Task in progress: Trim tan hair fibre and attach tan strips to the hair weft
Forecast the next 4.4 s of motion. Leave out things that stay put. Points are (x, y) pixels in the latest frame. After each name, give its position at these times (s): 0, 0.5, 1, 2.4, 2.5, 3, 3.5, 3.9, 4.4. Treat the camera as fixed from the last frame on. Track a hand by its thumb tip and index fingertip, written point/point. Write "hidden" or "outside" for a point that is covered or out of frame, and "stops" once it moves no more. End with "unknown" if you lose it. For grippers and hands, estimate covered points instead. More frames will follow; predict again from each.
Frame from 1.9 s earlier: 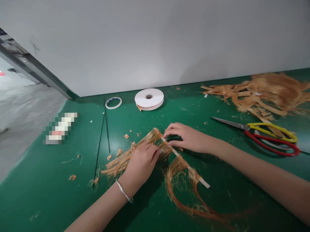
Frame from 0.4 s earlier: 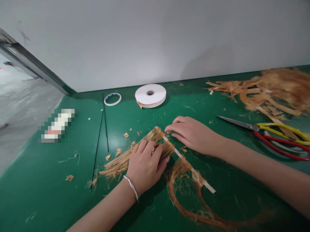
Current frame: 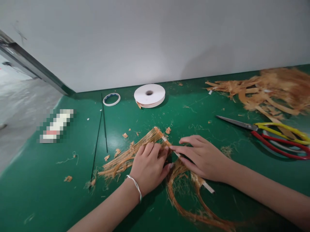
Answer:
left hand: (171, 163)/(168, 149) (171, 162)/(168, 149) (169, 159)/(166, 144) (171, 167)/(171, 147) (171, 166)/(170, 147) (170, 165)/(170, 147) (164, 156)/(162, 144) (162, 155)/(164, 141) (162, 155)/(163, 141)
right hand: (181, 156)/(174, 149) (179, 156)/(173, 146) (183, 152)/(174, 138) (177, 155)/(172, 150) (176, 155)/(171, 149) (171, 153)/(166, 144) (172, 150)/(166, 141) (172, 150)/(167, 144) (170, 150)/(164, 138)

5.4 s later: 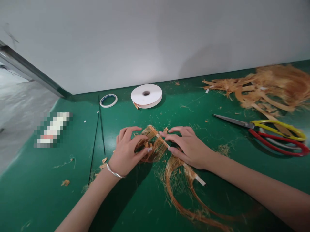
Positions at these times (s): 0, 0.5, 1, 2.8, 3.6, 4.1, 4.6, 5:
tan hair weft on white tape: (163, 151) (162, 151) (164, 149) (196, 171) (221, 176) (224, 132) (215, 120) (274, 130)
left hand: (149, 146)/(148, 139) (146, 134)/(146, 132) (156, 130)/(152, 131) (200, 159)/(189, 133) (185, 152)/(189, 152) (153, 140)/(149, 142) (155, 138)/(150, 136) (130, 133)/(132, 121)
right hand: (169, 148)/(161, 137) (166, 146)/(168, 141) (164, 146)/(166, 142) (190, 126)/(193, 128) unknown

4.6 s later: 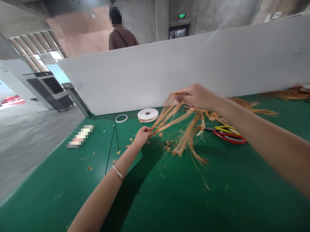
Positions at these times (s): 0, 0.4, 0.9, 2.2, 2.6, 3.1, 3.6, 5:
tan hair weft on white tape: (178, 115) (187, 111) (183, 115) (185, 110) (181, 120) (172, 125) (171, 130) (145, 126)
left hand: (154, 132)/(151, 132) (140, 128)/(141, 122) (165, 128)/(170, 131) (143, 139)/(145, 141) (157, 115)/(156, 107) (162, 111)/(157, 117) (150, 124)/(151, 127) (146, 108)/(145, 114)
right hand: (175, 96)/(179, 103) (179, 89)/(183, 96) (173, 91)/(176, 100) (184, 85)/(188, 94) (169, 100)/(175, 107) (176, 115)/(172, 113) (181, 117)/(178, 117) (204, 120)/(201, 116)

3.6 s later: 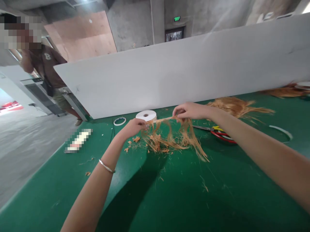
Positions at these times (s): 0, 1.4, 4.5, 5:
tan hair weft on white tape: (169, 132) (142, 129) (122, 118) (98, 107)
loose tan fibre scraps: (160, 148) (160, 148) (154, 146) (166, 145)
left hand: (147, 127)/(148, 130) (142, 112)/(141, 117) (125, 103)/(125, 107) (90, 95)/(91, 94)
right hand: (177, 119)/(175, 119) (201, 121)/(197, 117) (158, 143)/(155, 138) (148, 141)/(148, 132)

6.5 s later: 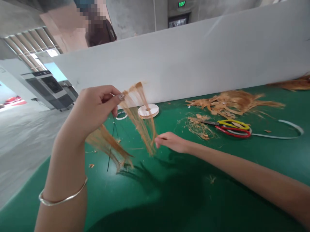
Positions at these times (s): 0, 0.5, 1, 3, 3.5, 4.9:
tan hair weft on white tape: (132, 116) (118, 125) (121, 127) hidden (130, 126) (147, 135)
left hand: (121, 99)/(121, 104) (115, 105)/(114, 110) (118, 111)/(117, 115) unknown
right hand: (153, 140)/(157, 147) (200, 115)/(209, 127) (217, 107)/(225, 117) (183, 128)/(182, 123) (181, 108)/(181, 109) (183, 117)/(181, 113)

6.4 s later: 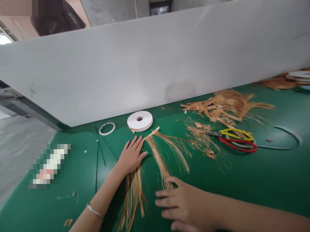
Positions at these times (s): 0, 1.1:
left hand: (146, 152)/(145, 140) (158, 181)/(158, 174)
right hand: (170, 228)/(158, 215) (215, 98)/(213, 97)

